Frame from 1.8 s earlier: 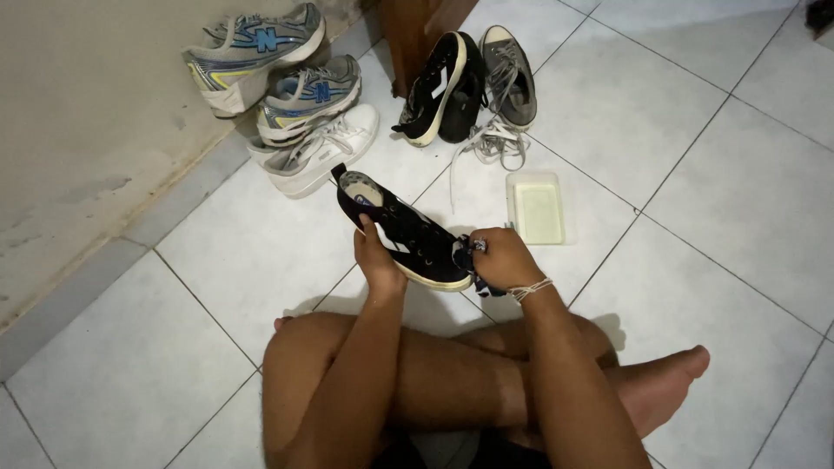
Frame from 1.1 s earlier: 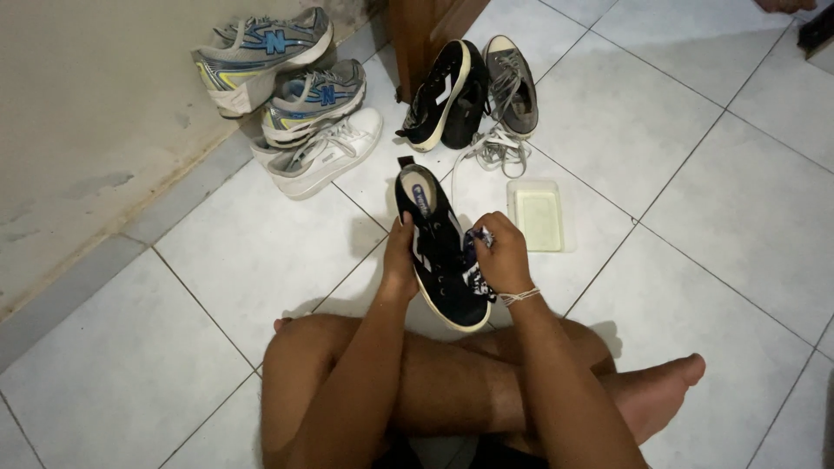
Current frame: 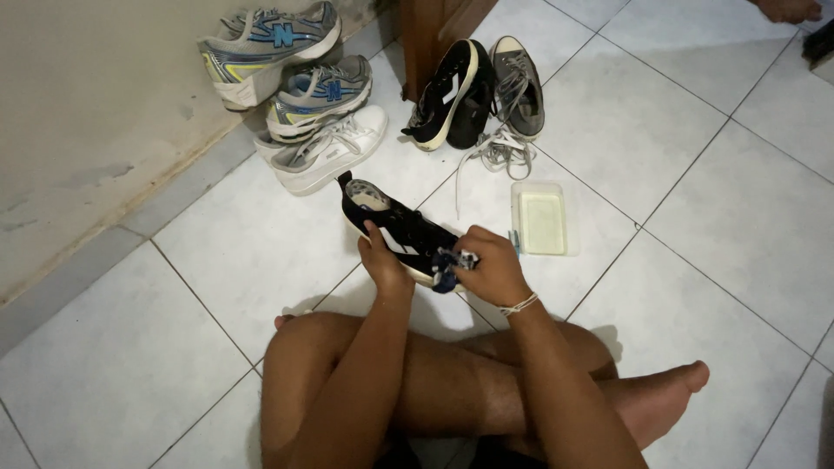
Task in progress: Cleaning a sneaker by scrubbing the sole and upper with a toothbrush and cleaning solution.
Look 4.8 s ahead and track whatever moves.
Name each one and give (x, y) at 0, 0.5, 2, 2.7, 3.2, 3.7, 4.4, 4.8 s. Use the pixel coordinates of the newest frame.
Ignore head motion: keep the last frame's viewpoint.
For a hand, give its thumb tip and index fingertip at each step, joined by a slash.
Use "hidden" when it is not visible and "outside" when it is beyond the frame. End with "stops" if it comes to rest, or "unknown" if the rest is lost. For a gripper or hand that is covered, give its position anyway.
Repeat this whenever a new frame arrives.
black sneaker with cream sole: (401, 236) (463, 263) (432, 233) (423, 233) stops
dark patterned cloth: (450, 266) (501, 234) (472, 244) (479, 245) (490, 296) (502, 294) stops
blue toothbrush: (515, 241) (515, 241) (515, 241) (515, 241) (515, 241) (515, 241) (507, 255) (557, 213)
left hand: (366, 215)/(361, 235) (443, 223)/(450, 211) (399, 208)/(401, 199) (387, 210)/(389, 204) (370, 210)/(379, 208) (371, 212)/(383, 213) (370, 207)/(382, 203) (371, 206)/(381, 204)
right hand: (460, 266)/(457, 258) (507, 219)/(511, 211) (476, 244)/(469, 235) (488, 251)/(489, 258) (495, 286)/(496, 287) (526, 284)/(537, 285) (523, 273)/(531, 274) (575, 229)/(569, 232)

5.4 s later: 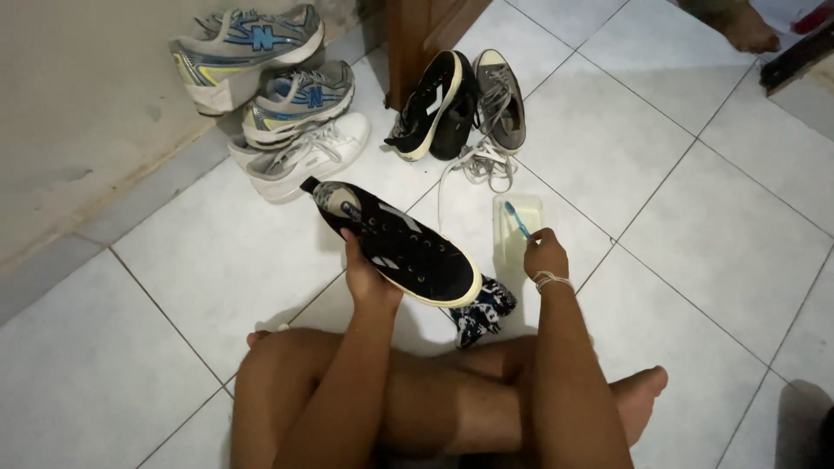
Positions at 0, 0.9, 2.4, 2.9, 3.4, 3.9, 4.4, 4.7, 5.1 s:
black sneaker with cream sole: (396, 245) (403, 217) (435, 251) (433, 254) (437, 250) (437, 250) (439, 251) stops
blue toothbrush: (524, 228) (522, 227) (479, 234) (482, 237) (483, 237) (478, 235) (489, 230) (485, 259) (485, 235)
left hand: (342, 229)/(363, 224) (358, 199)/(385, 193) (394, 186)/(415, 210) (372, 208)/(386, 227) (372, 211)/(384, 230) (411, 192)/(427, 214) (413, 199)/(432, 215) stops
right hand: (532, 240)/(534, 240) (532, 242)/(533, 240) (499, 239)/(510, 248) (507, 244)/(516, 251) (503, 243)/(514, 253) (502, 244)/(511, 254) (517, 239)/(523, 244) (510, 259)/(517, 263) (510, 237)/(522, 247)

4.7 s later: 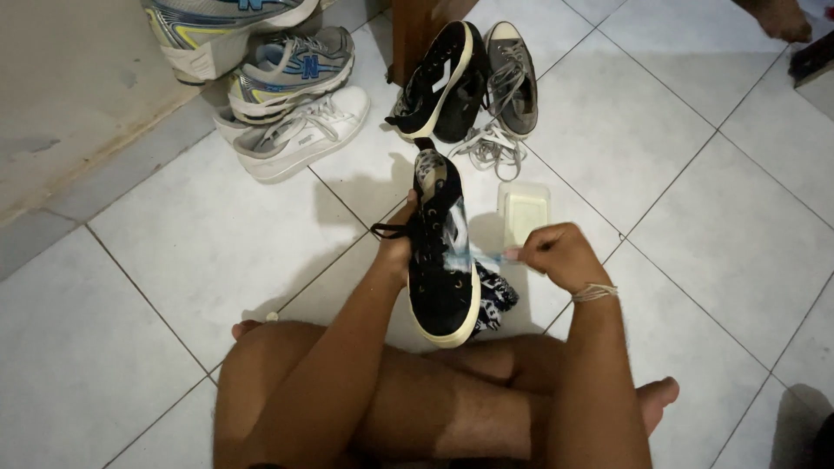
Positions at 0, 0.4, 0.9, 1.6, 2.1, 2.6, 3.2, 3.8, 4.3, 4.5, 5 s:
blue toothbrush: (491, 258) (493, 232) (492, 230) (503, 237) (497, 234) (503, 224) (498, 230) (494, 229) (497, 253) (494, 232) (486, 241)
left hand: (416, 190)/(435, 202) (418, 193)/(436, 203) (422, 192)/(439, 203) (411, 193)/(435, 200) (410, 197)/(434, 204) (361, 224)/(385, 228) (363, 219)/(385, 224) (366, 220)/(388, 224) (367, 220)/(389, 224) (396, 203)/(420, 207) (414, 192)/(439, 196)
right hand: (517, 257)/(526, 262) (519, 234)/(531, 245) (519, 235)/(530, 244) (532, 240)/(537, 250) (523, 238)/(535, 249) (531, 228)/(545, 242) (516, 240)/(529, 254) (521, 240)/(528, 252) (525, 254)/(532, 265) (526, 242)/(533, 251) (506, 246)/(518, 256)

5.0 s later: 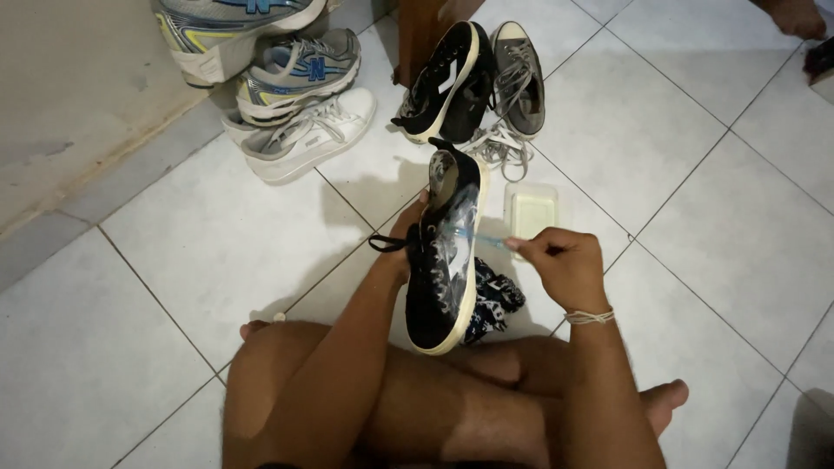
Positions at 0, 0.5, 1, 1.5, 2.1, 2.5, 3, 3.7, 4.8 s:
black sneaker with cream sole: (446, 248) (445, 245) (445, 250) (445, 250) (446, 243) (443, 239) (440, 237) (409, 200) (506, 261)
blue toothbrush: (494, 241) (492, 242) (505, 232) (505, 248) (511, 241) (501, 267) (503, 270) (495, 226) (621, 184)
left hand: (422, 192)/(447, 196) (424, 189)/(448, 194) (427, 186)/(451, 192) (426, 191)/(445, 192) (419, 184)/(430, 190) (406, 184)/(427, 193) (397, 177)/(426, 191) (335, 198)/(374, 174) (447, 243)/(477, 240)
right hand: (514, 246)/(526, 256) (517, 246)/(522, 256) (529, 239)/(540, 250) (533, 253)/(540, 259) (536, 245)/(548, 256) (529, 266)/(542, 273) (532, 267)/(539, 274) (491, 283)/(497, 247) (583, 242)/(594, 212)

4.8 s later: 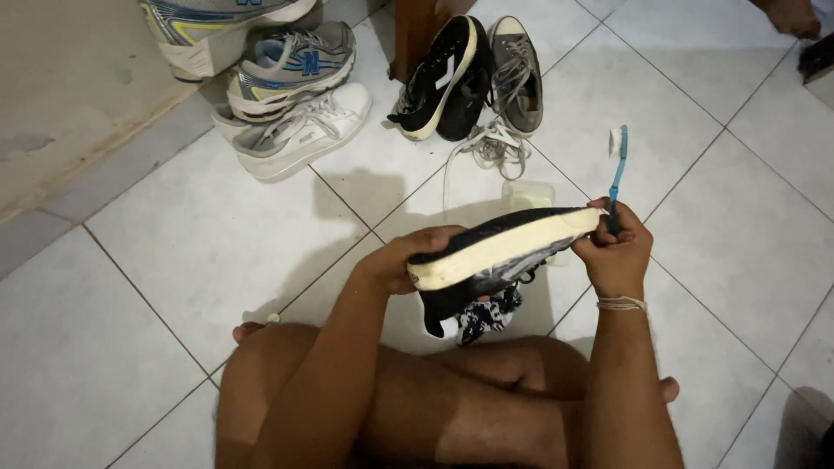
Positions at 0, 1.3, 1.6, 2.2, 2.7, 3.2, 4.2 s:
black sneaker with cream sole: (502, 258) (463, 199) (418, 151) (432, 172) (446, 197) (436, 198) (462, 204)
blue toothbrush: (616, 180) (603, 179) (547, 168) (489, 218) (481, 260) (478, 258) (520, 201)
left hand: (443, 240)/(473, 237) (447, 210)/(456, 211) (390, 169)/(412, 168) (394, 176)/(429, 182) (410, 193)/(441, 205) (400, 196)/(432, 200) (425, 200)/(452, 218)
right hand: (579, 238)/(589, 208) (601, 203)/(584, 194) (566, 202)/(550, 190) (516, 231)/(515, 232) (509, 259)/(514, 259) (502, 259)/(513, 257) (539, 214)/(553, 228)

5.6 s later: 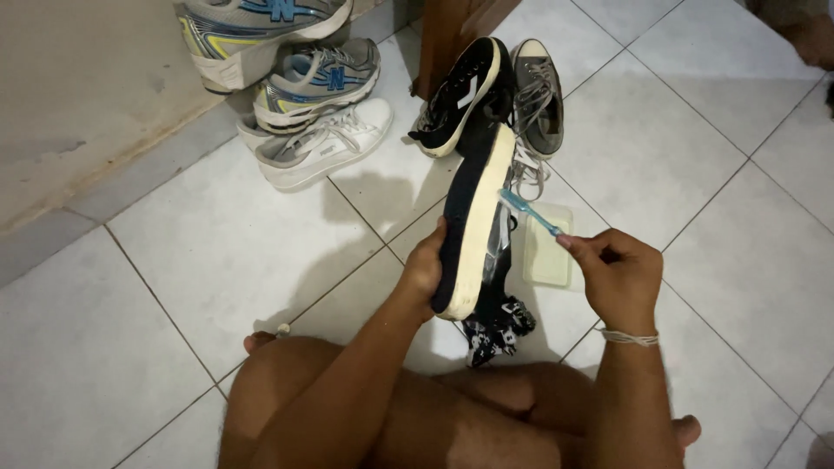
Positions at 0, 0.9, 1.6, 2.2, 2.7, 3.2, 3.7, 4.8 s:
black sneaker with cream sole: (477, 225) (479, 226) (476, 236) (472, 237) (468, 236) (462, 235) (456, 228) (425, 222)
blue toothbrush: (542, 223) (511, 277) (513, 274) (537, 232) (529, 229) (501, 274) (504, 241) (499, 295)
left hand: (440, 213)/(466, 239) (437, 216)/(467, 237) (441, 230)/(471, 245) (439, 230)/(469, 248) (439, 233)/(469, 242) (435, 234)/(464, 239) (428, 233)/(458, 234) (398, 228)/(422, 215)
right hand: (564, 237)/(579, 255) (533, 282)/(552, 285) (534, 285)/(547, 284) (561, 250)/(568, 257) (552, 247)/(559, 256) (522, 280)/(532, 282) (522, 254)/(534, 265) (529, 327)/(526, 322)

